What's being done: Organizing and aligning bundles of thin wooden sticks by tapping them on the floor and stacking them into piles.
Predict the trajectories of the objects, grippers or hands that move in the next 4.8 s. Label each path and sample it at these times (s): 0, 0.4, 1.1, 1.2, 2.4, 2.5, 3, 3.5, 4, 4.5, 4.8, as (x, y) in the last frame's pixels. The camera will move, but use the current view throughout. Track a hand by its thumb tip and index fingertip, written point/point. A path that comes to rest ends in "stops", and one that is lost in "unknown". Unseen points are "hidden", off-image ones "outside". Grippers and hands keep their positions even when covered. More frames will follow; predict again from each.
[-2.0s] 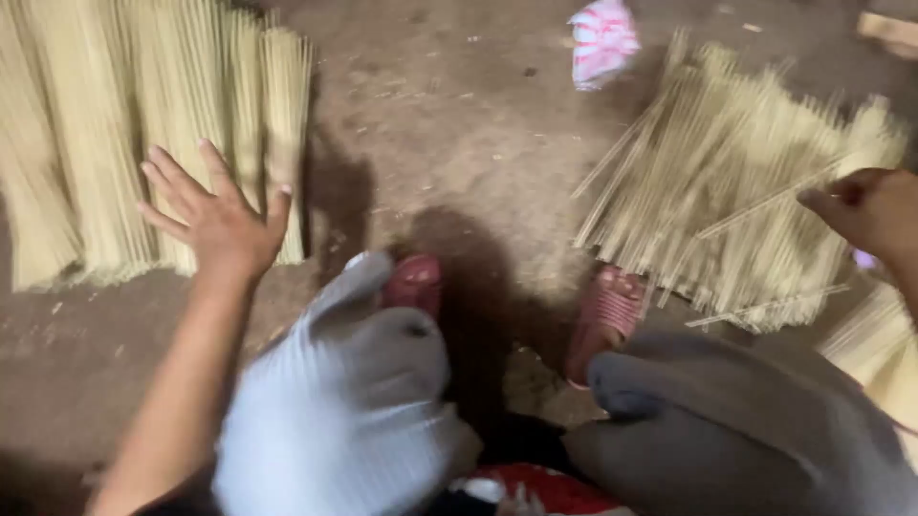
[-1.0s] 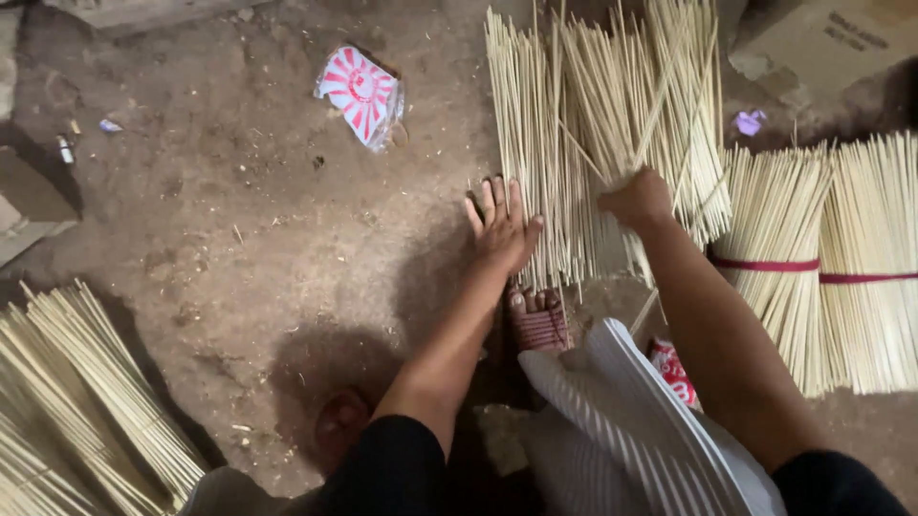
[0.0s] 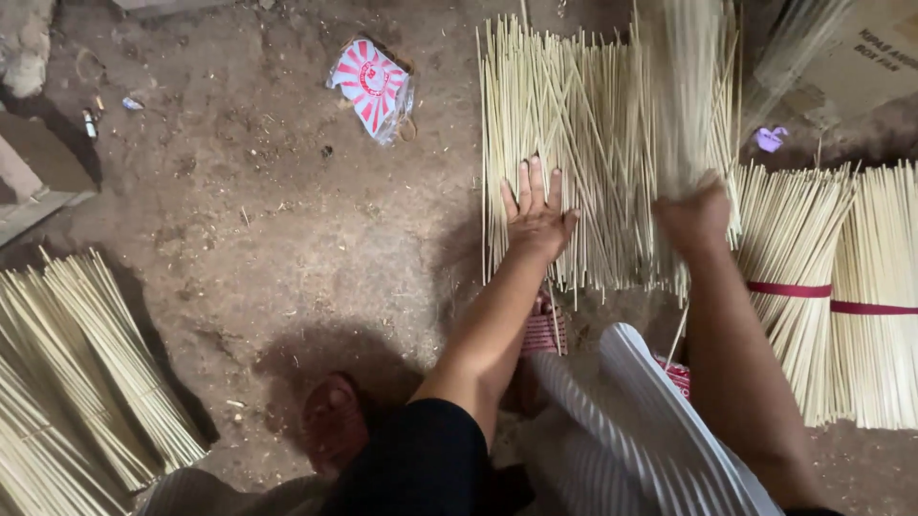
bunch of thin wooden sticks: (686, 122) (658, 116) (361, 265) (376, 262) (341, 299) (339, 306) (353, 281) (348, 285) (345, 291) stops
left hand: (581, 208)/(556, 166) (624, 199)/(568, 90) (436, 275)/(382, 255) (406, 290)/(374, 279) (377, 338)/(389, 326) (380, 348)/(391, 329) (386, 330)/(377, 318) (382, 336)/(372, 321) (380, 342)/(372, 326) (382, 339)/(379, 323) (376, 346)/(371, 328)
right hand: (662, 208)/(680, 199) (617, 202)/(625, 180) (517, 375)/(462, 228) (460, 413)/(411, 262) (370, 321)/(388, 314) (366, 323)/(378, 326) (386, 309)/(389, 305) (380, 327)/(386, 322) (365, 333)/(379, 323) (371, 314)/(391, 321) (380, 325)/(394, 320)

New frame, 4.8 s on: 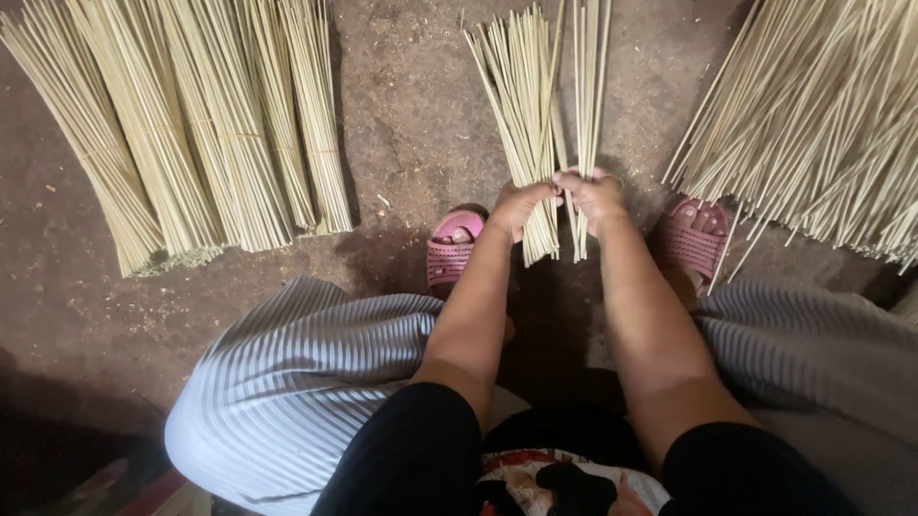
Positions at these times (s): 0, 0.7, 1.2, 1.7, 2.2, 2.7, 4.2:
bunch of thin wooden sticks: (587, 129) (582, 129) (581, 132) (575, 133) (583, 131) (577, 132) (565, 139)
left hand: (543, 196)/(531, 183) (536, 197)/(524, 185) (542, 198)/(528, 185) (538, 202)/(525, 186) (533, 200)/(522, 185) (535, 200)/(522, 186) (519, 206)/(511, 194)
right hand: (560, 174)/(573, 176) (572, 174)/(581, 172) (554, 177)/(568, 171) (550, 182)/(565, 174) (558, 179)/(573, 171) (563, 190)/(576, 177) (531, 182)/(544, 189)

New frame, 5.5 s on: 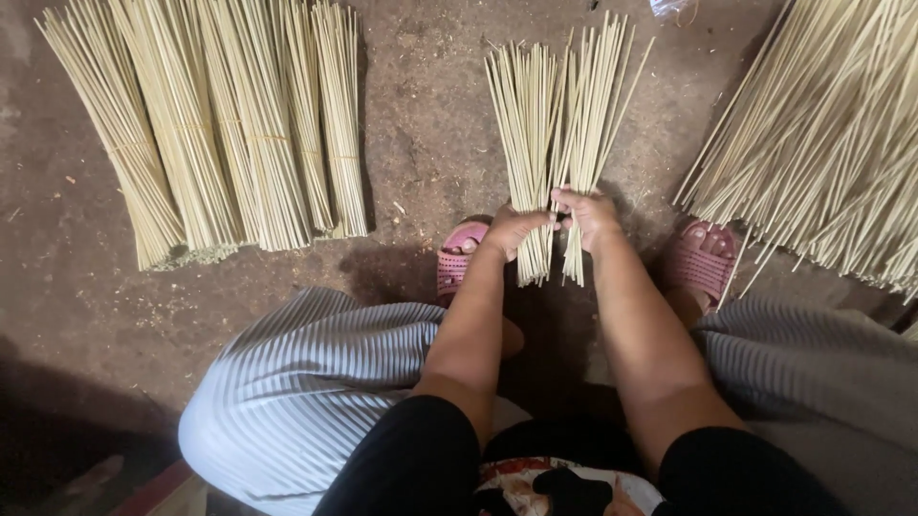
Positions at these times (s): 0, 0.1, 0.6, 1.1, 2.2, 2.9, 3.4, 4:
bunch of thin wooden sticks: (587, 151) (586, 153) (579, 154) (582, 156) (578, 158) (576, 160) stops
right hand: (551, 192)/(563, 194) (550, 192)/(563, 195) (567, 192)/(576, 195) (552, 193)/(567, 186) (565, 192)/(583, 191) stops

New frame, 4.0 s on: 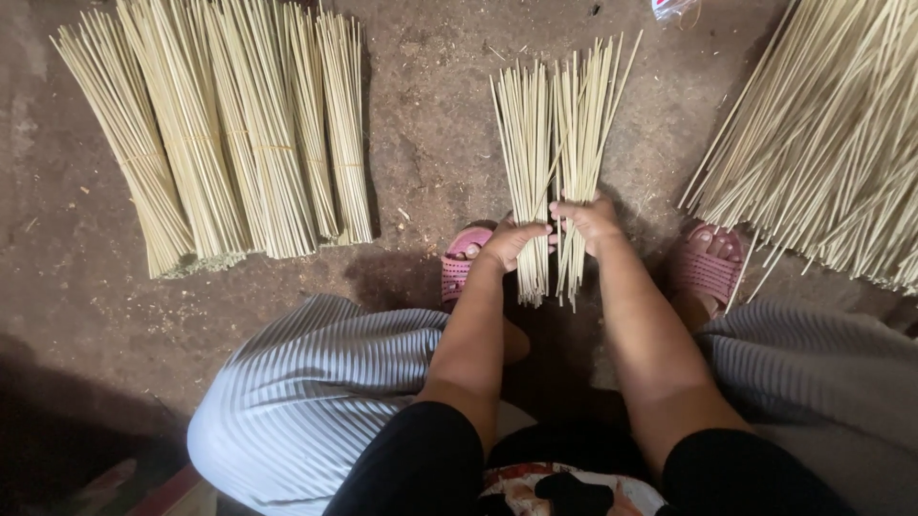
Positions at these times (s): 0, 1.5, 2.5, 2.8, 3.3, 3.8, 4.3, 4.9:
bunch of thin wooden sticks: (528, 179) (532, 179) (535, 180) (536, 179) (537, 179) (533, 181) (532, 181) (385, 94)
bunch of thin wooden sticks: (579, 169) (582, 170) (586, 173) (585, 172) (583, 172) (590, 174) (583, 175) (616, 61)
left hand: (532, 232)/(520, 219) (541, 227)/(525, 215) (541, 230)/(522, 209) (546, 230)/(527, 208) (540, 227)/(527, 209) (543, 228)/(526, 211) (540, 228)/(525, 212) (456, 143)/(441, 147)
right hand: (564, 212)/(584, 196) (569, 206)/(588, 195) (578, 212)/(591, 200) (568, 213)/(584, 201) (563, 210)/(591, 197) (570, 217)/(595, 203) (564, 217)/(587, 201) (559, 128)/(602, 115)

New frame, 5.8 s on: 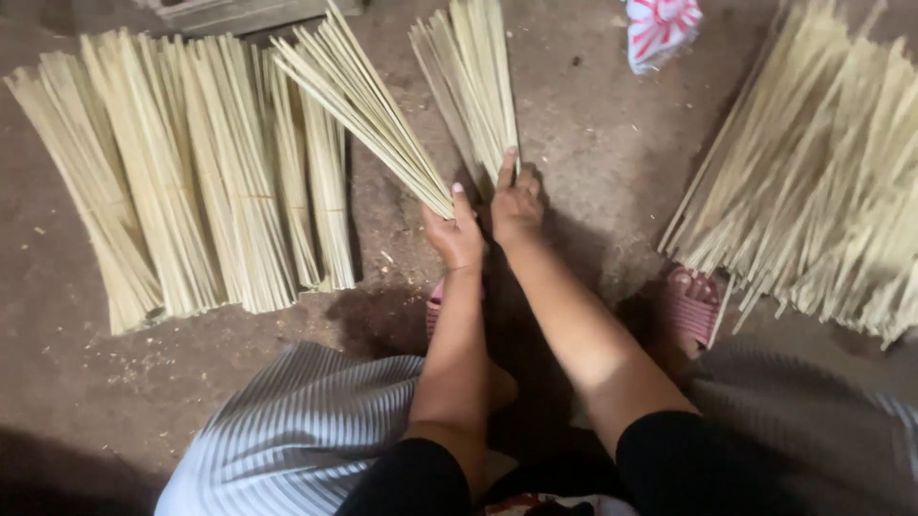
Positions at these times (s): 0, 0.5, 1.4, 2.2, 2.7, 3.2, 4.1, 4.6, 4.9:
bunch of thin wooden sticks: (387, 126) (594, 214) (585, 222) (600, 226) (705, 194) (620, 148) (584, 193) (581, 211) (586, 213)
bunch of thin wooden sticks: (476, 97) (491, 135) stops
left hand: (455, 184)/(444, 193) (611, 259)/(593, 244) (604, 260)/(595, 258) (598, 277)/(579, 248) (645, 249)/(641, 206) (608, 244)/(599, 210) (577, 272)/(568, 255) (580, 270)/(560, 249) (585, 275)/(564, 253)
right hand: (502, 193)/(513, 151) (713, 215)/(785, 215) outside/(893, 128) (601, 288)/(612, 281) (626, 208)/(693, 168) (750, 161)/(752, 134) (652, 167)/(652, 176) (598, 248)/(606, 246) (596, 256)/(610, 248)

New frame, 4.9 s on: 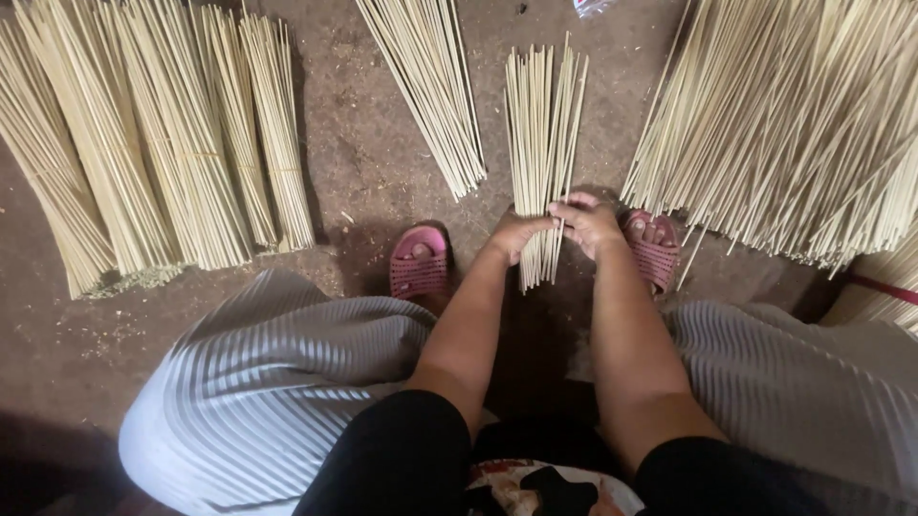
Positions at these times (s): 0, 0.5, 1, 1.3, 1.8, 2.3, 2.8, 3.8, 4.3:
left hand: (544, 227)/(526, 209) (541, 228)/(523, 211) (538, 226)/(524, 213) (535, 223)/(521, 210) (534, 226)/(518, 210) (525, 221)/(516, 210) (527, 224)/(515, 211) (529, 220)/(519, 209) (534, 219)/(522, 208)

